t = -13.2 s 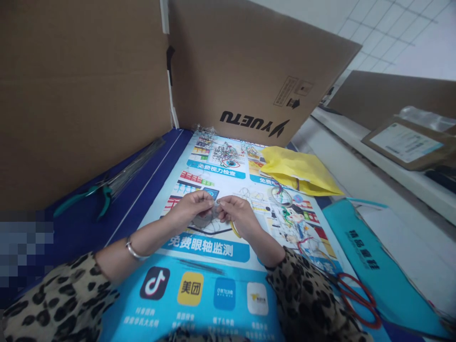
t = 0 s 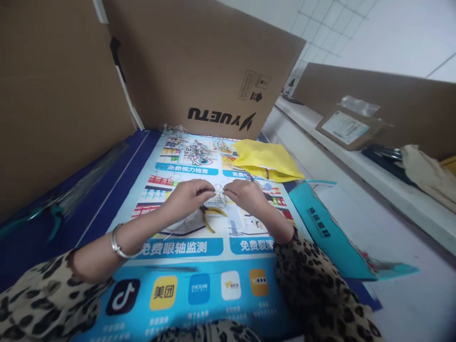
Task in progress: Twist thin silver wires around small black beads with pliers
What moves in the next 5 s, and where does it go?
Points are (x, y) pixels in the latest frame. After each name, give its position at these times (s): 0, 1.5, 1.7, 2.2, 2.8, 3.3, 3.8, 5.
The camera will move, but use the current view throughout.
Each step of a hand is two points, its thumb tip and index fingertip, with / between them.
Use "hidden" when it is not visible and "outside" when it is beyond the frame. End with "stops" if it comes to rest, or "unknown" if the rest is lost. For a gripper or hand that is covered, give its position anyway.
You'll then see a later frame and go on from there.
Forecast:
yellow-handled pliers: (207, 213) (207, 213) (207, 213) (207, 213) (206, 212) (207, 205) (209, 199) (200, 198)
thin silver wire piece: (218, 194) (189, 184) (189, 184) (189, 185) (184, 178) (184, 177) (186, 183) (188, 180)
left hand: (216, 197)/(218, 199) (191, 184)/(187, 186) (191, 184)/(187, 187) (191, 184)/(187, 187) (183, 174)/(181, 179) (181, 177)/(183, 173) (185, 176)/(182, 175) (183, 176)/(179, 177)
right hand: (224, 192)/(223, 193) (191, 184)/(193, 185) (191, 184)/(193, 185) (191, 184)/(192, 186) (206, 217)/(207, 205) (211, 212)/(206, 201) (206, 203)/(210, 199) (200, 190)/(197, 204)

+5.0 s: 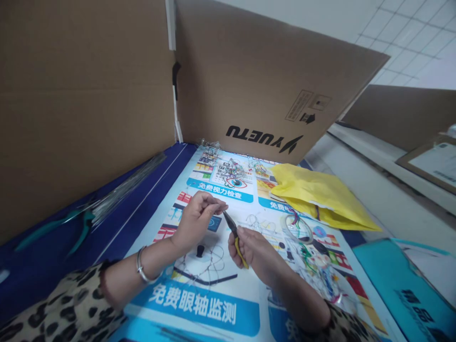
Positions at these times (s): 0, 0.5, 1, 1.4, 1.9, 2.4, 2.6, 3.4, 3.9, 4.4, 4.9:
left hand: (219, 203)/(214, 203) (220, 206)/(222, 204) (220, 213)/(228, 212) (218, 214)/(225, 214) (218, 214)/(223, 215) (219, 215)/(223, 216) (219, 216)/(223, 217) (212, 214)/(216, 222) (223, 213)/(227, 216) stops
right hand: (238, 226)/(230, 243) (239, 224)/(233, 241) (237, 229)/(233, 243) (235, 230)/(231, 244) (235, 234)/(234, 248) (237, 237)/(241, 251) (238, 237)/(242, 250) (236, 236)/(242, 249) (235, 235)/(241, 246) (234, 234)/(238, 245) (233, 234)/(236, 245)

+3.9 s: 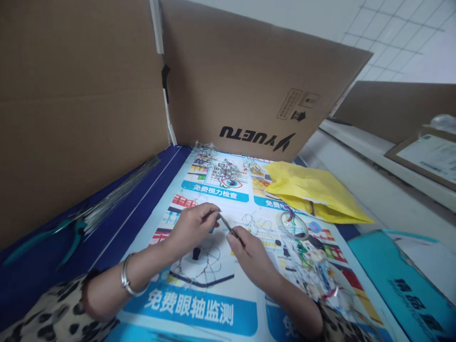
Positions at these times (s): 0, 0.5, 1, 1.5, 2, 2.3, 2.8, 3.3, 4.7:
thin silver wire piece: (219, 213) (218, 212) (217, 213) (218, 212) (216, 214) (215, 219) (217, 213) (214, 210) (214, 224)
left hand: (216, 214)/(221, 216) (215, 215)/(219, 215) (217, 214)/(219, 216) (217, 214)/(219, 217) (213, 214)/(216, 219) (210, 215)/(213, 222) (214, 210)/(215, 213) (209, 207)/(212, 210) (212, 220)/(217, 220)

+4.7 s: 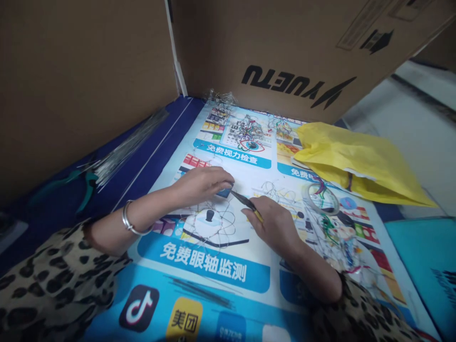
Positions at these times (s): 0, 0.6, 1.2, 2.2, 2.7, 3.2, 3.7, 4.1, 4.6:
yellow-handled pliers: (252, 206) (253, 207) (246, 211) (243, 212) stops
thin silver wire piece: (231, 189) (208, 195) (207, 197) (204, 195) stops
left hand: (229, 184)/(234, 184) (202, 200)/(208, 198) (202, 201)/(204, 201) (198, 198)/(202, 201) (196, 200)/(197, 204) (195, 203)/(195, 206) stops
right hand: (245, 210)/(247, 207) (246, 210)/(247, 207) (242, 216)/(244, 212) (241, 217)/(242, 211) stops

